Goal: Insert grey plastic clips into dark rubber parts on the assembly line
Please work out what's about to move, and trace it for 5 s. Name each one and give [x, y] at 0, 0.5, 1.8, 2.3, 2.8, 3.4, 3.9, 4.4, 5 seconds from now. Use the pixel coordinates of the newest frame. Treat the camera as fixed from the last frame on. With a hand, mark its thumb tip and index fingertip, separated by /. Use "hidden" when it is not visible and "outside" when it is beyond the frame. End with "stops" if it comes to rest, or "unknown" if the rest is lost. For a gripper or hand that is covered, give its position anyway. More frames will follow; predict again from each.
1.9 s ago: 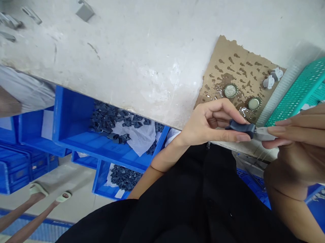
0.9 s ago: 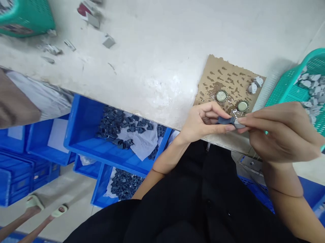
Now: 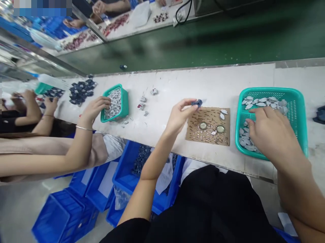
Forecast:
dark rubber part: [197, 103] [209, 57] [179, 67] [179, 67] [179, 67] [179, 67] [179, 67] hidden hidden
grey plastic clip: [204, 101] [217, 55] [184, 66] [184, 66] [184, 66] [184, 66] [184, 66] hidden hidden
dark rubber part: hidden hidden hidden hidden [166, 153] [202, 110] [196, 112] [199, 110] [201, 101]
grey plastic clip: hidden hidden hidden hidden [256, 119] [232, 113] [231, 117] [228, 118] [220, 126]
left hand: [199, 105]/[197, 101] [208, 57]/[206, 57] [163, 157]/[163, 155] [169, 157]/[167, 156] [166, 158]/[165, 149] [203, 115]/[209, 106] [198, 116]/[200, 113] [203, 115]/[204, 110] [198, 107]/[206, 97]
right hand: [248, 118]/[249, 114] [250, 123]/[247, 123] unknown

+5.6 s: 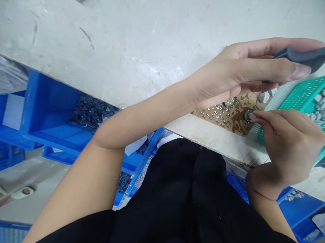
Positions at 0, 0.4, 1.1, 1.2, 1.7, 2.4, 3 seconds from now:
dark rubber part: [301, 61] [296, 83] [304, 116] [304, 116] [298, 118] [270, 90] [278, 82]
grey plastic clip: [252, 115] hidden hidden outside hidden hidden hidden
left hand: [309, 69]/outside [298, 90]/[310, 89] [291, 136]/[291, 122] [293, 137]/[290, 123] [288, 134]/[283, 122] [288, 80]/[283, 94] outside/[301, 84]
right hand: [261, 116]/[253, 117] [305, 117]/[291, 114] [297, 138]/[294, 129] [287, 138]/[283, 132] [286, 121]/[278, 121] outside outside

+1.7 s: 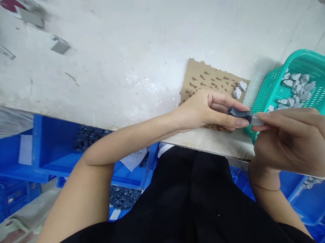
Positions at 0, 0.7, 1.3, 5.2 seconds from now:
dark rubber part: [240, 115] [230, 89] [227, 84] hidden
grey plastic clip: [257, 120] [252, 73] [250, 95] hidden
left hand: [250, 127]/[249, 115] [239, 79]/[243, 90] [263, 118]/[244, 82] [212, 29]/[239, 24]
right hand: [258, 112]/[248, 114] outside outside unknown

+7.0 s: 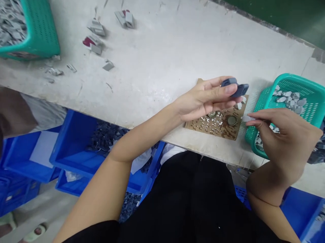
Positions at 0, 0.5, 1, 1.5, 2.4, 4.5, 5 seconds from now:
dark rubber part: [236, 88] [219, 87] [228, 94] [241, 112] [239, 115] hidden hidden
grey plastic clip: [247, 119] [222, 122] [238, 118] [266, 118] [257, 116] hidden hidden
grey plastic clip: hidden hidden hidden hidden hidden [283, 108] outside
left hand: [237, 85]/[241, 85] [223, 83]/[243, 76] [240, 93]/[245, 95] [252, 122]/[250, 115] [250, 129]/[246, 118] unknown
right hand: [250, 117]/[247, 118] [239, 119]/[235, 123] [256, 114]/[245, 116] [270, 117]/[262, 122] [253, 123]/[250, 123] [285, 109]/[273, 104] outside/[317, 119]

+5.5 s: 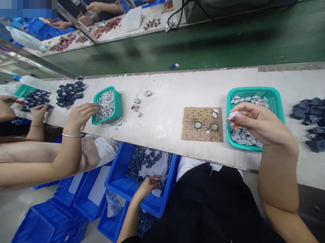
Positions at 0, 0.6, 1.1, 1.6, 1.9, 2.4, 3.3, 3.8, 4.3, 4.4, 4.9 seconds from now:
dark rubber part: hidden [162, 136] [195, 134] [185, 125] [179, 119] [160, 126] [187, 103] [187, 107] [189, 110] [186, 108] [185, 106]
grey plastic clip: [233, 115] [217, 130] [227, 126] [232, 124] [229, 124] [224, 122] [214, 119] [210, 124] [211, 123] [211, 123] [209, 125]
dark rubber part: hidden hidden [221, 121] [225, 117] [193, 112] [174, 120] stops
left hand: [164, 179]/[162, 177] [164, 135]/[162, 132] [208, 132]/[209, 130] [226, 119]/[224, 118] [195, 115]/[193, 111] [162, 117]/[165, 113] [191, 104]/[193, 95] [192, 105]/[195, 96] [195, 114]/[197, 97] [194, 114]/[195, 99] [190, 104]/[193, 99]
right hand: [229, 114]/[229, 115] [215, 130]/[218, 131] [226, 123]/[228, 127] [227, 123]/[231, 125] [226, 123]/[230, 125] [223, 123]/[226, 122] [218, 118]/[217, 120] [215, 120]/[213, 124] [216, 120]/[214, 123] [215, 121]/[214, 123] [210, 122]/[213, 124]

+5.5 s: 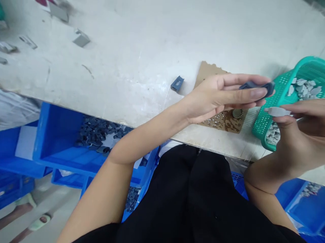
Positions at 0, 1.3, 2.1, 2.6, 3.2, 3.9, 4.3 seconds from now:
dark rubber part: [258, 89] [255, 113] [271, 5] outside outside stops
grey plastic clip: [278, 111] [273, 120] [283, 14] outside outside stops
dark rubber part: [177, 84] [177, 84] [177, 84] [177, 84] [178, 83] [265, 97] [262, 93]
left hand: [258, 96]/[271, 88] [263, 125]/[262, 112] [252, 14]/[254, 5] outside [176, 92]/[169, 86] [264, 120]/[260, 84] [260, 109]/[261, 89]
right hand: [274, 108]/[280, 106] [278, 112]/[272, 118] [298, 98]/[291, 88] [274, 102]/[284, 83] [270, 116]/[256, 111] outside outside

